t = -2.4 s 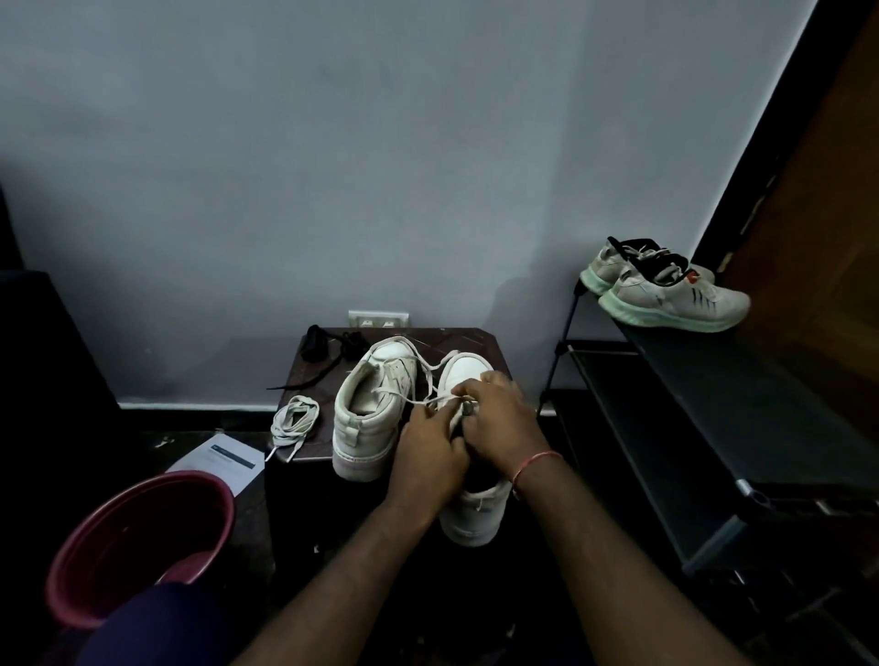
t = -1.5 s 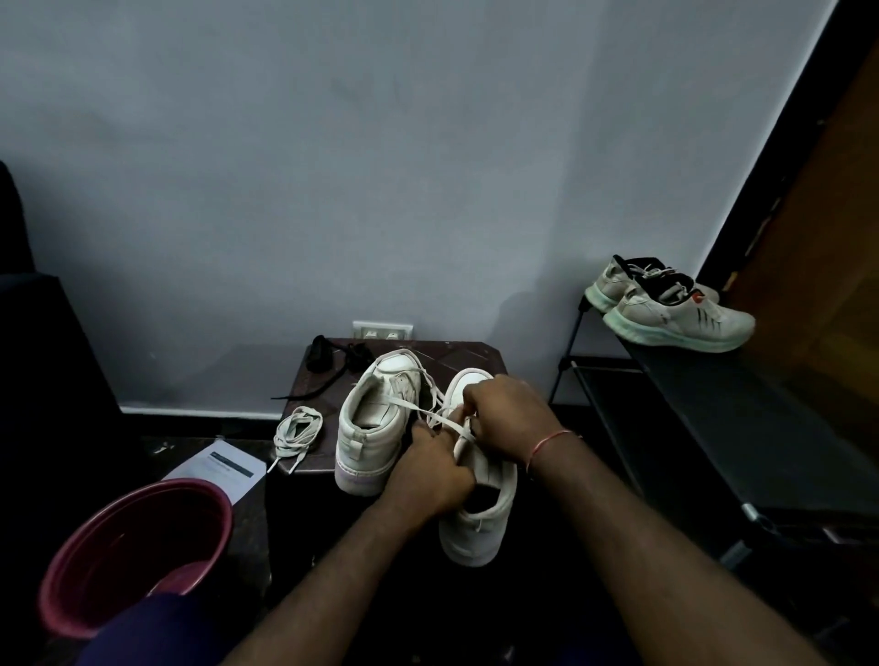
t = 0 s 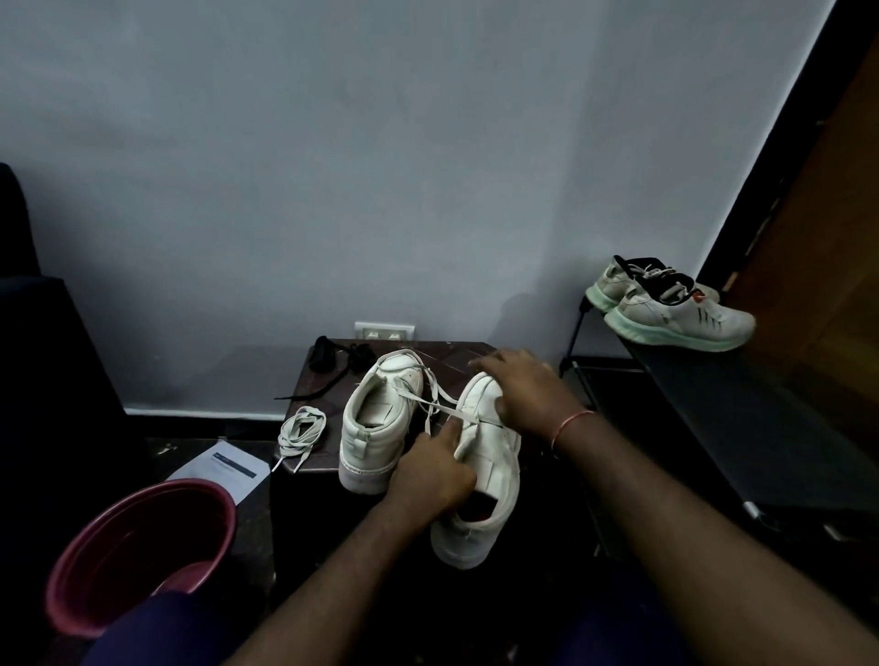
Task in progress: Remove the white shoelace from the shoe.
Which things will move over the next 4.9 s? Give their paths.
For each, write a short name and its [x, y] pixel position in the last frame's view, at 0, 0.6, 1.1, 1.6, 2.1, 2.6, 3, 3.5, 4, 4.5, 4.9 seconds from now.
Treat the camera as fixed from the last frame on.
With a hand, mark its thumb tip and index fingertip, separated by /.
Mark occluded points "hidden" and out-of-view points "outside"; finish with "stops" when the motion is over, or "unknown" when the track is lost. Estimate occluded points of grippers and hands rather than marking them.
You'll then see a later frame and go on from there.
white sneaker: [481, 470] [485, 466] [479, 478] [473, 479] [473, 481] [474, 481] [475, 485] [473, 480] [464, 460] stops
white shoelace: [439, 404] [455, 403] [429, 397] [464, 405] [430, 408] [497, 375] [440, 402] [505, 386] [529, 439] [524, 439] [530, 430]
left hand: [461, 467]/[466, 412] [461, 449]/[469, 423] [448, 451]/[456, 428] [444, 447]/[450, 439] [449, 457]/[452, 451] [445, 458]/[447, 423] [451, 456]/[456, 441] [449, 458]/[448, 424] [434, 411]/[439, 400] [516, 390]/[533, 394] [523, 411]/[539, 420]
right hand: [504, 399]/[475, 369] [495, 346]/[484, 343] [462, 409]/[447, 409] [513, 373]/[514, 366] [466, 412]/[446, 414] [529, 321]/[521, 316] [451, 420]/[453, 417] [498, 293]/[492, 298] [521, 358]/[522, 369] [551, 370]/[543, 357] [581, 324]/[560, 327]

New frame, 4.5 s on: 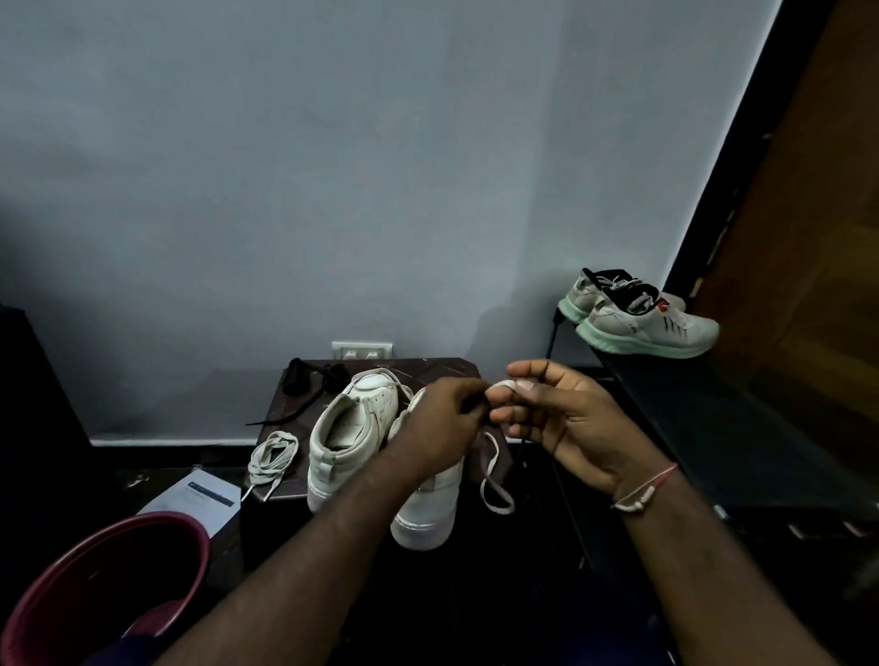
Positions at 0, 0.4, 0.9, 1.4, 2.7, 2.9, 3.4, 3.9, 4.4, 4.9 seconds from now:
white sneaker: [429, 481] [429, 481] [429, 481] [429, 481] [434, 469] [436, 471] [435, 472] [436, 475] [432, 470] [422, 436]
white shoelace: [493, 456] [497, 446] [467, 430] [462, 432] [519, 462] [540, 371] [546, 360] [512, 403] [489, 456] [515, 434]
left hand: [485, 406]/[501, 410] [492, 428]/[508, 435] [481, 401]/[485, 391] [446, 395]/[469, 398] [474, 438]/[473, 418] [475, 443]/[475, 423] [472, 445]/[477, 418] [471, 435]/[479, 422] [459, 421]/[449, 428] [512, 385]/[515, 431]
right hand: [515, 386]/[507, 373] [539, 341]/[518, 345] [471, 414]/[463, 452] [458, 455]/[461, 496] [520, 409]/[504, 449] [528, 349]/[508, 362] [526, 343]/[511, 340] [531, 369]/[508, 368] [480, 438]/[490, 468] [514, 410]/[509, 447]

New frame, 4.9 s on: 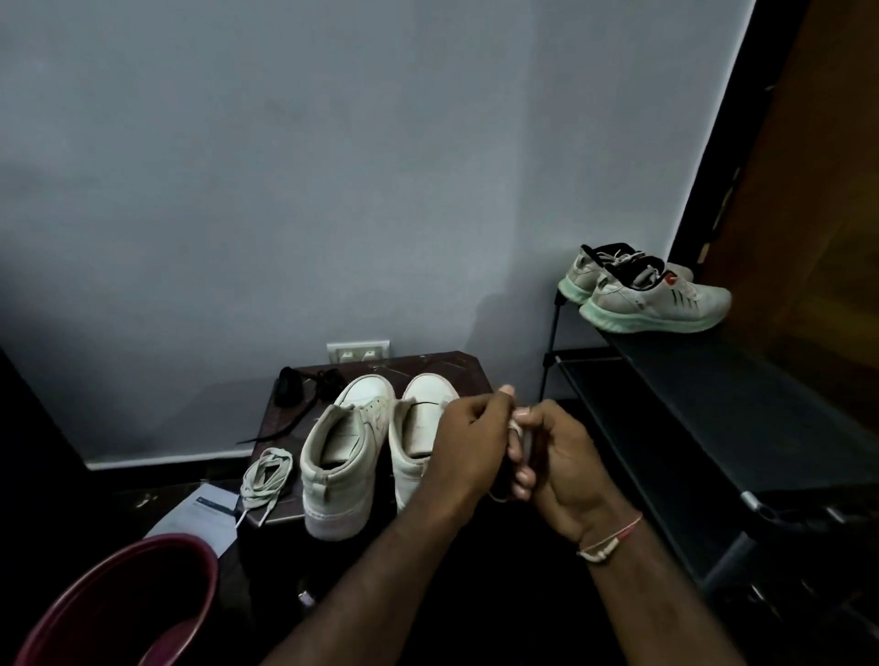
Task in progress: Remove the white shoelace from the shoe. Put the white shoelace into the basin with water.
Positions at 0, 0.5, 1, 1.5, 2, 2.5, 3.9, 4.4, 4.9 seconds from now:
white shoelace: [519, 439] [465, 432] [371, 476] [248, 512] [160, 538] [170, 563] outside stops
white shoelace: [266, 478] [266, 478] [266, 478] [255, 475] [245, 472] [243, 479] [180, 654] outside outside
left hand: [512, 385]/[519, 435] [455, 406]/[459, 454] [366, 438]/[374, 470] [189, 499]/[242, 485] [166, 499]/[180, 481] [175, 531]/[182, 529] [132, 647]/[129, 648] unknown
right hand: [516, 414]/[513, 456] [464, 386]/[465, 463] [370, 420]/[355, 476] [219, 452]/[220, 493] [211, 478]/[251, 444] [235, 512]/[232, 499] [161, 604]/[161, 603] [133, 508]/[132, 507] [329, 408]/[340, 396]

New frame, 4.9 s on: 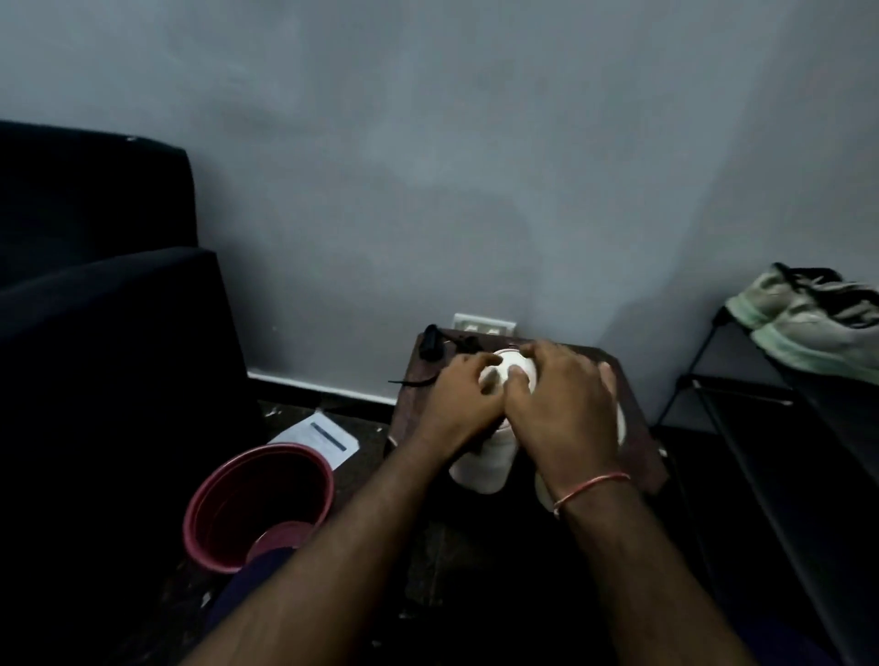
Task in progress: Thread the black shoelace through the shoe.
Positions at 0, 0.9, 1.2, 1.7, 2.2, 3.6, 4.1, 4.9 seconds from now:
white sneaker: [614, 426] [603, 401] [614, 397] stops
white sneaker: [494, 422] [510, 412] [505, 423] [505, 423] [505, 423] [510, 421] [494, 457] [487, 460]
black shoelace: [467, 346] [467, 346] [467, 346] [457, 358] [484, 347] [556, 394] [546, 411] [535, 397]
left hand: [512, 379]/[497, 366] [544, 399]/[524, 388] [456, 387]/[451, 374] [440, 398]/[445, 393] [442, 398]/[450, 392] [505, 401]/[518, 375] [486, 397]/[494, 388] [487, 406]/[499, 402]
right hand: [514, 367]/[521, 359] [584, 388]/[602, 372] [481, 347]/[487, 344] [456, 353]/[466, 337] [494, 337]/[498, 336] [544, 385]/[536, 397] [530, 413]/[546, 407] [527, 396]/[520, 397]

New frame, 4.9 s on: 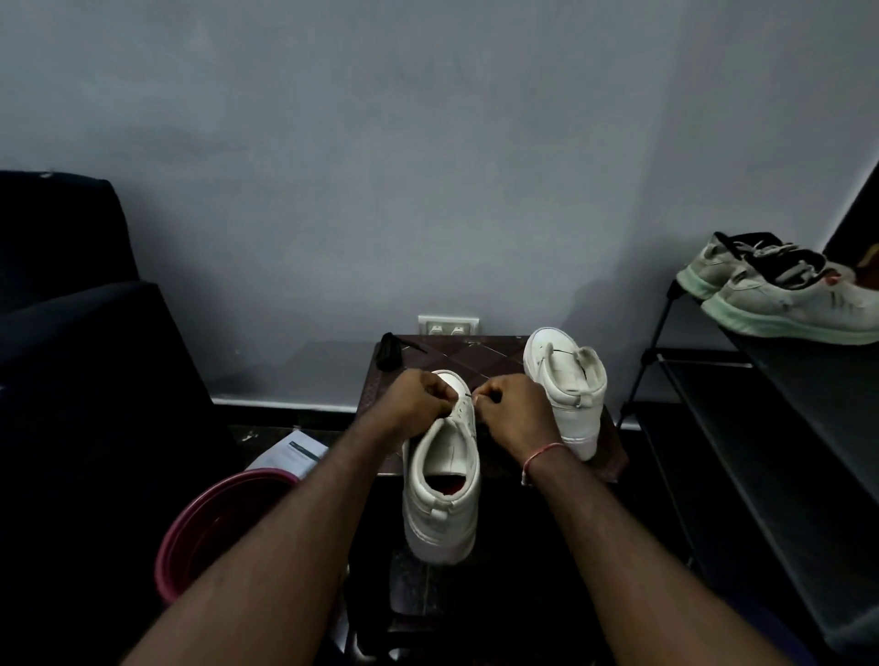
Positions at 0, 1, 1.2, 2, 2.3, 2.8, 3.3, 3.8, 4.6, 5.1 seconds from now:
black shoelace: [488, 397] [478, 399] [478, 402] [417, 371] [437, 387] [443, 390] [422, 405] [427, 407] [432, 404] [439, 400]
left hand: [440, 412]/[451, 407] [450, 410]/[454, 412] [448, 404]/[450, 414] [412, 303]/[413, 308] [437, 336]/[437, 329] [440, 413]/[437, 398] [400, 413]/[417, 390] [404, 419]/[429, 401] [419, 406]/[428, 403] [437, 408]/[444, 387]
right hand: [478, 398]/[471, 399] [470, 405]/[463, 407] [469, 406]/[459, 408] [439, 367]/[452, 331] [454, 348]/[450, 349] [441, 364]/[436, 375] [437, 398]/[432, 402] [443, 407]/[438, 408] [435, 411]/[436, 423] [428, 358]/[428, 357]

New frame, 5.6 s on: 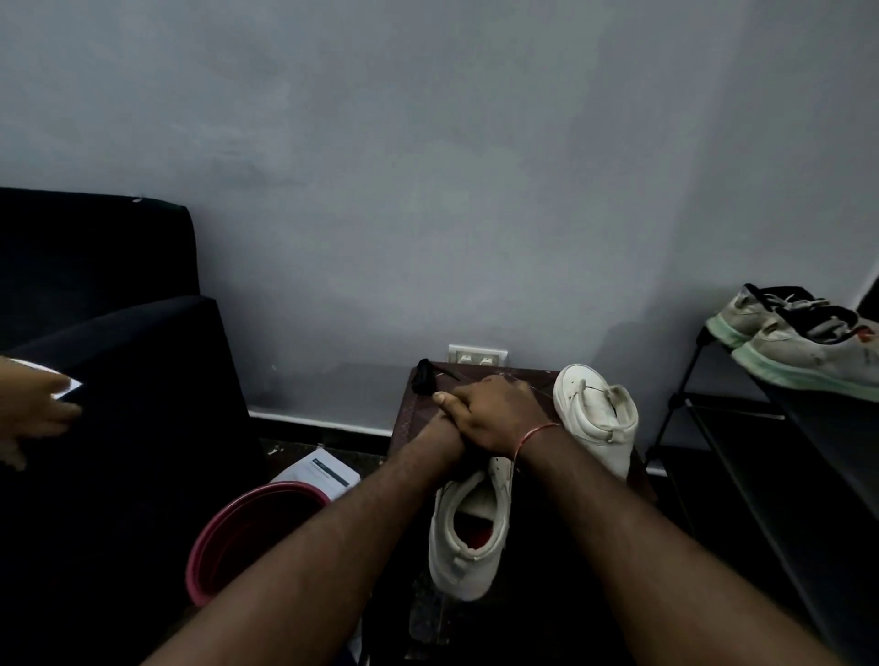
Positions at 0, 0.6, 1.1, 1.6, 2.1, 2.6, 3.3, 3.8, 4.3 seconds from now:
white sneaker: [470, 511] [472, 500] [473, 499] [474, 500] [474, 499] [474, 498] [473, 499] [471, 488] [478, 473]
black shoelace: [467, 417] [456, 408] [467, 437] [466, 435] [466, 420] [464, 439] [459, 433] [443, 364] [516, 436]
left hand: [465, 412]/[472, 396] [433, 375]/[435, 356] [429, 441]/[439, 442] [441, 372]/[456, 377] [465, 391]/[451, 410] [441, 439]/[433, 441] [453, 446]/[454, 444] [425, 333]/[429, 336] [502, 414]/[475, 429]
right hand: [436, 391]/[453, 412] [458, 446]/[461, 424] [454, 451]/[479, 417] [453, 445]/[468, 437] [451, 444]/[471, 423] [450, 444]/[475, 421] [450, 444]/[466, 434] [452, 433]/[468, 413] [503, 457]/[512, 438]

